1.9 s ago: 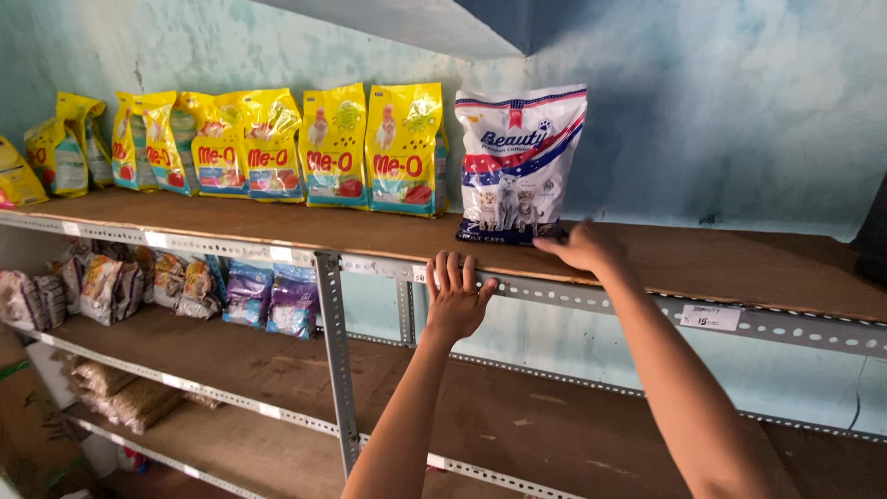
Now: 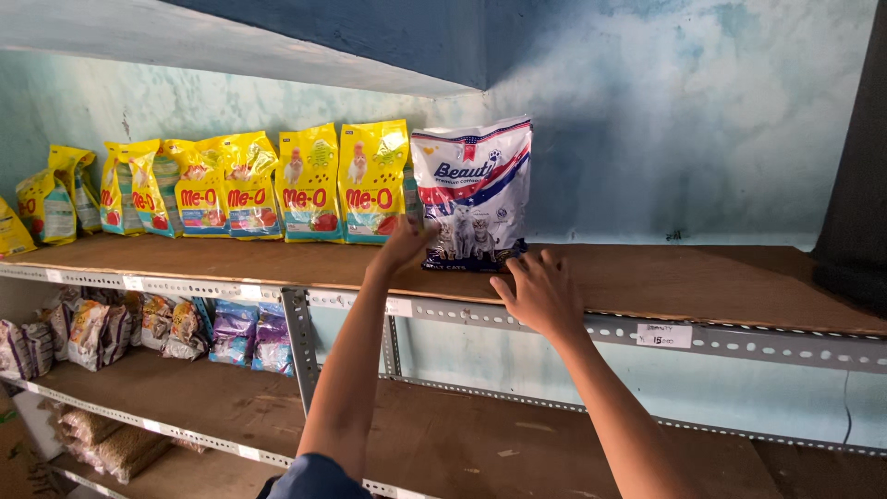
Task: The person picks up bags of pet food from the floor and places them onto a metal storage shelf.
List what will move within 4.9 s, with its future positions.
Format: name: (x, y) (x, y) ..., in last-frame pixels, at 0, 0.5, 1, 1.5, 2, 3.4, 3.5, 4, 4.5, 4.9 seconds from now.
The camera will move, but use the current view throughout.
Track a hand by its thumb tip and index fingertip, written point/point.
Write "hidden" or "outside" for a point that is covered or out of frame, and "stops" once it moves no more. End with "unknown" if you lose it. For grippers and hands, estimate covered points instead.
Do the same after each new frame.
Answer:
left hand: (455, 231)/(429, 225) (449, 275)/(442, 269) (441, 276)/(439, 258) (439, 278)/(444, 257) (439, 276)/(444, 263) outside outside outside outside outside
right hand: (491, 284)/(511, 275) (490, 285)/(499, 268) (491, 288)/(496, 264) (491, 286)/(486, 258) (496, 286)/(487, 266) outside outside outside outside outside

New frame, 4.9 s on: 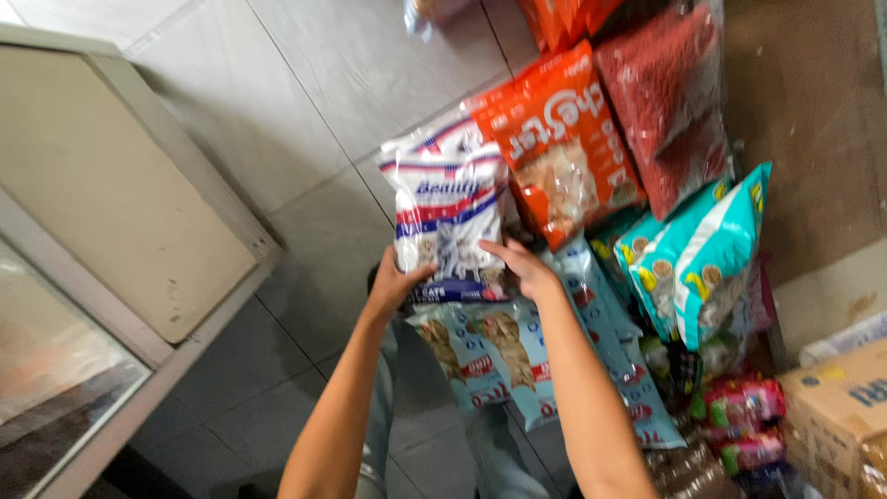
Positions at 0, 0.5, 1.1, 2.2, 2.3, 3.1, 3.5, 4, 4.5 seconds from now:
white Beauty cat food bag: (449, 225) (453, 277) hidden hidden hidden hidden hidden hidden hidden
left hand: (452, 268)/(420, 251) (411, 276)/(404, 282) outside unknown
right hand: (474, 247)/(487, 239) (474, 295)/(487, 254) outside/(843, 380) unknown

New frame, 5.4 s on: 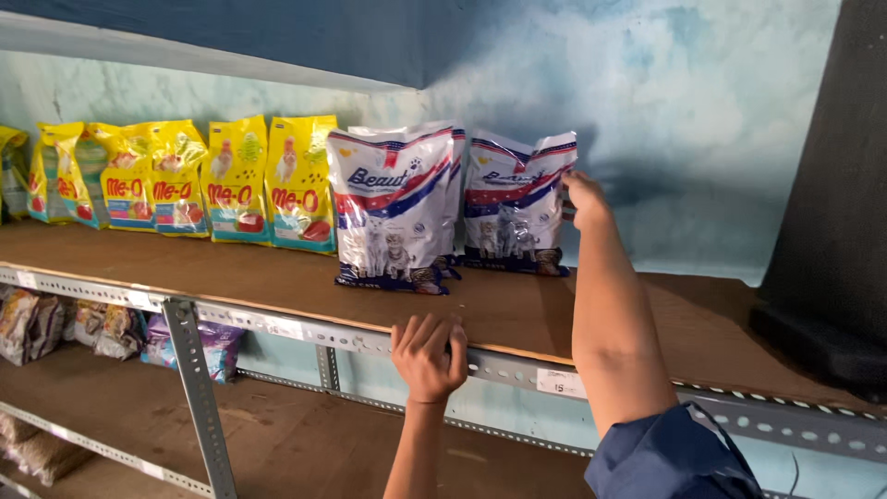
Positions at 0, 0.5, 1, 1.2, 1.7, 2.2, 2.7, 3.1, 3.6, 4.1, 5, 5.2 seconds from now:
white Beauty cat food bag: (516, 201) (520, 201) (520, 197) (527, 199) (523, 202) (527, 198) (523, 200) (521, 232) stops
left hand: (458, 330)/(464, 331) (452, 329)/(461, 339) (453, 330)/(463, 333) (458, 330)/(464, 338) (466, 328)/(468, 344) (466, 327)/(472, 334) (465, 323)/(470, 329) (471, 324)/(468, 324) outside outside outside outside
right hand: (552, 175)/(558, 175) (561, 151)/(570, 158) (566, 132)/(570, 142) (563, 174)/(566, 198) (534, 250)/(561, 222) (540, 256)/(564, 237) (550, 266)/(581, 248) (551, 295)/(577, 277) (525, 484)/(527, 430) outside outside outside

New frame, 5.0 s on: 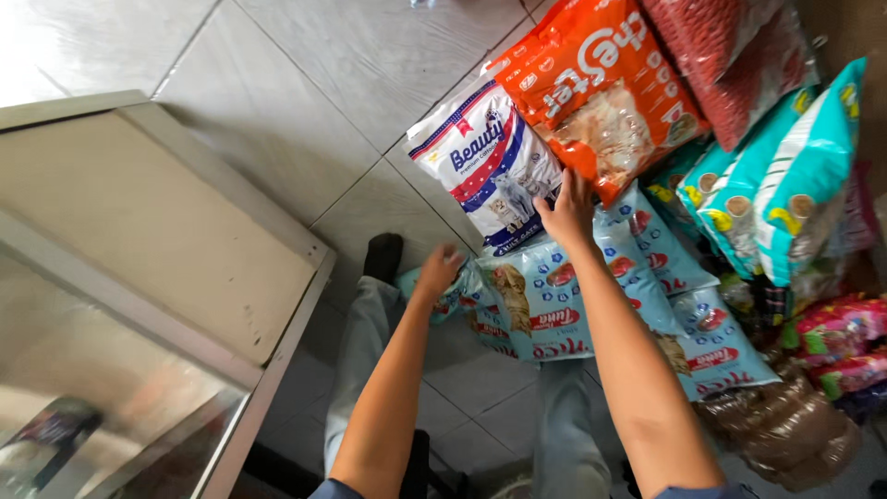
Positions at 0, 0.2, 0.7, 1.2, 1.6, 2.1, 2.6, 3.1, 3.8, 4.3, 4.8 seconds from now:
white Beauty cat food bag: (488, 166) (488, 167) (488, 203) (652, 347) hidden hidden hidden hidden hidden hidden hidden
left hand: (471, 254)/(458, 246) (497, 215)/(462, 209) (509, 255)/(476, 232) (687, 477)/(635, 375) unknown
right hand: (531, 204)/(566, 168) (517, 206)/(561, 172) (498, 253)/(522, 227) (660, 343)/(650, 295) outside unknown

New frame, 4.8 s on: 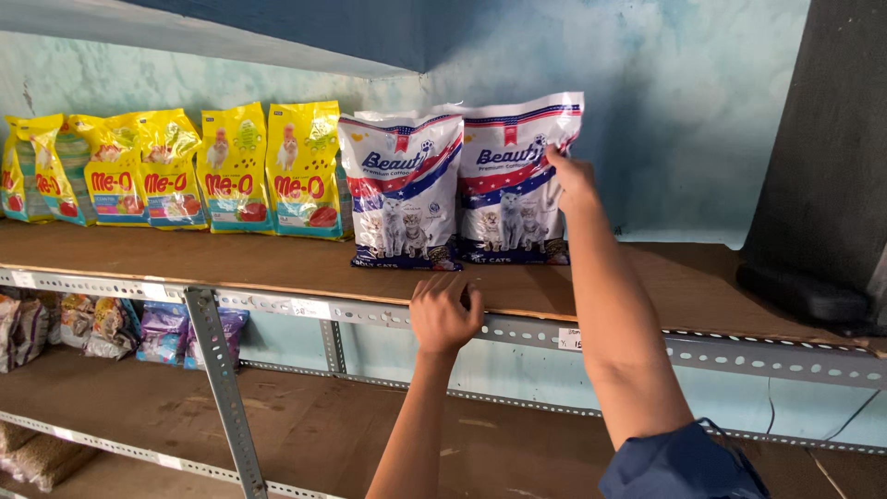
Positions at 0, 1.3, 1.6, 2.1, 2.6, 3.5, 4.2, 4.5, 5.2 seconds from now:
white Beauty cat food bag: (516, 180) (530, 184) (527, 187) (530, 185) (530, 183) (524, 184) (526, 184) (527, 184) (527, 210)
left hand: (474, 288)/(474, 291) (472, 288)/(472, 297) (473, 290)/(472, 298) (475, 287)/(474, 293) (475, 288)/(473, 290) (473, 283)/(473, 286) (473, 285)/(474, 289) (474, 286)/(475, 287) (468, 347)/(459, 325)
right hand: (537, 141)/(550, 161) (583, 108)/(596, 117) (557, 134)/(548, 129) (531, 146)/(527, 118) (544, 226)/(578, 210) (516, 259)/(554, 220) (515, 259)/(555, 229) (513, 255)/(556, 231) (543, 316)/(566, 294)

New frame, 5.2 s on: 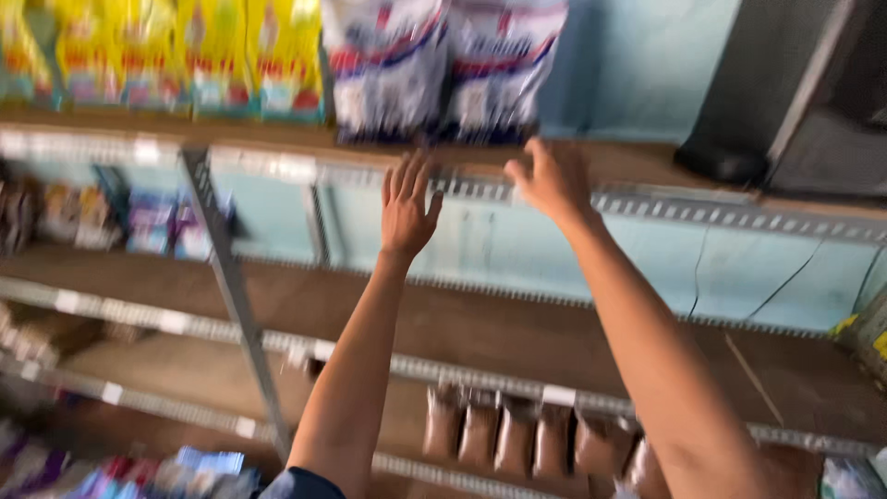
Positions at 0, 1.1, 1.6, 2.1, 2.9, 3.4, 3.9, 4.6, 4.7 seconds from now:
white Beauty cat food bag: hidden outside outside outside outside outside outside (477, 402) (511, 370)
left hand: (441, 194)/(433, 173) outside outside outside outside outside outside (439, 375)/(413, 383) (437, 320)/(429, 324)
right hand: (507, 169)/(530, 154) outside outside outside outside outside outside (481, 452)/(513, 413) (510, 415)/(551, 377)

